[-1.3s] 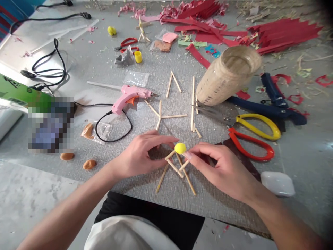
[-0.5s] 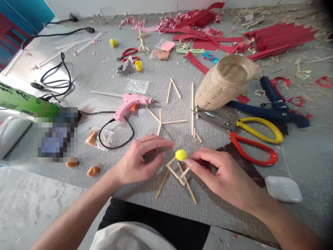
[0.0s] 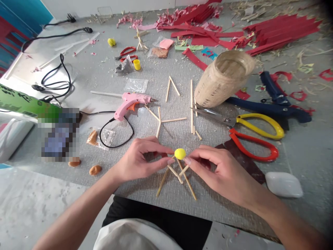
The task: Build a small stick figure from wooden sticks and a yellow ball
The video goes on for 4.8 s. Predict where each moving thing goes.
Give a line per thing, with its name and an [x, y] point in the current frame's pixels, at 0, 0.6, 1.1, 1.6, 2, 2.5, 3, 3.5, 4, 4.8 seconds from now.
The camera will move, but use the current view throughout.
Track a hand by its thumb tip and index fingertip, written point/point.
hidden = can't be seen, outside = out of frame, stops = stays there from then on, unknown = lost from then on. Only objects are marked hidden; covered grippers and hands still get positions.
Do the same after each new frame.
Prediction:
right hand: [186, 159]/[186, 167] [193, 159]/[189, 163] [185, 172]/[186, 158] [186, 171]/[180, 157] [186, 171]/[178, 153] [185, 172]/[176, 150] [190, 157]/[192, 165] [184, 159]/[189, 167] [182, 160]/[189, 167] [182, 162]/[189, 167]

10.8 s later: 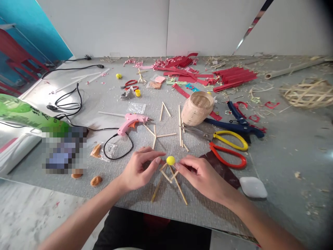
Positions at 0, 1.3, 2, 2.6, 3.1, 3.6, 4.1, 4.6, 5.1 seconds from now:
left hand: [160, 159]/[167, 155] [158, 162]/[169, 153] [164, 166]/[171, 163] [164, 165]/[170, 161] stops
right hand: [175, 164]/[187, 178] [176, 165]/[185, 178] [176, 165]/[182, 179] [181, 163]/[183, 173] [176, 173]/[181, 181] [175, 171]/[182, 180] [174, 170]/[180, 179] [173, 170]/[175, 172] [173, 168]/[183, 180]

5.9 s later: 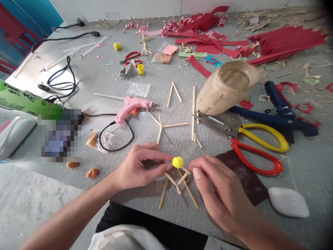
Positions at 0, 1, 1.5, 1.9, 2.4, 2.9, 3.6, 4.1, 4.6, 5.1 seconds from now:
pink hot glue gun: [133, 106] [133, 106] [133, 106] [133, 106] [133, 106] [133, 106] [133, 106] [136, 106] [124, 104] [133, 144]
left hand: [171, 166]/[176, 162] [165, 179]/[168, 172] unknown

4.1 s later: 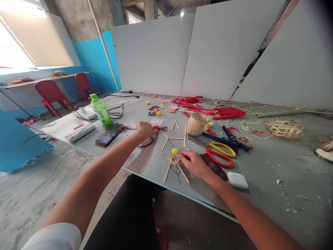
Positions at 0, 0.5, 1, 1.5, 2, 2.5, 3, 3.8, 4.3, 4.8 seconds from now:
wooden stick figure with yellow ball head: [174, 162] [174, 161] [176, 162] [179, 164] [180, 165] [179, 163] [185, 163] stops
pink hot glue gun: [155, 127] [153, 122] [153, 141] [153, 145] [153, 148] [153, 147] [152, 146] [153, 147] stops
left hand: [158, 129]/[148, 129] [152, 127]/[144, 131] [152, 147]/[144, 149] [152, 151]/[145, 151] [150, 154]/[145, 155] [150, 152]/[145, 155] [149, 153]/[147, 154] [150, 154]/[147, 155] stops
right hand: [178, 154]/[183, 163] [177, 153]/[185, 163] [178, 153]/[183, 163] [179, 156]/[187, 165] [181, 157]/[184, 165] [180, 155]/[185, 165] [184, 155]/[188, 161] stops

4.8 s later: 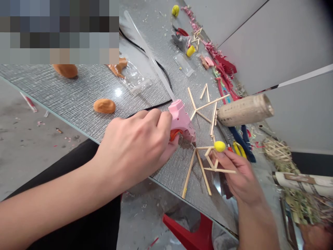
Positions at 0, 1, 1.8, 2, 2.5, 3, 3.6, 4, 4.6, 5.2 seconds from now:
wooden stick figure with yellow ball head: [206, 161] [204, 160] [207, 162] [206, 163] [208, 165] [208, 165] [209, 165] [208, 166] [212, 165] [206, 164]
pink hot glue gun: [180, 123] [171, 128] [161, 159] [161, 157] [162, 160] [166, 160] [167, 156] [171, 158] [170, 162] [173, 157]
left hand: [172, 136]/[161, 129] [163, 140]/[156, 122] [161, 134]/[157, 143] [162, 135]/[158, 143] [161, 133]/[161, 142] [164, 133]/[165, 140] [170, 133]/[164, 138] [173, 134]/[165, 140] [170, 136]/[165, 142] [175, 134]/[166, 139]
right hand: [214, 154]/[211, 160] [215, 152]/[211, 164] [217, 152]/[211, 164] [215, 152]/[209, 165] [215, 152]/[209, 164] [216, 152]/[209, 166] [218, 152]/[210, 165] [217, 153]/[208, 164] [223, 151]/[210, 165] [216, 155]/[211, 172]

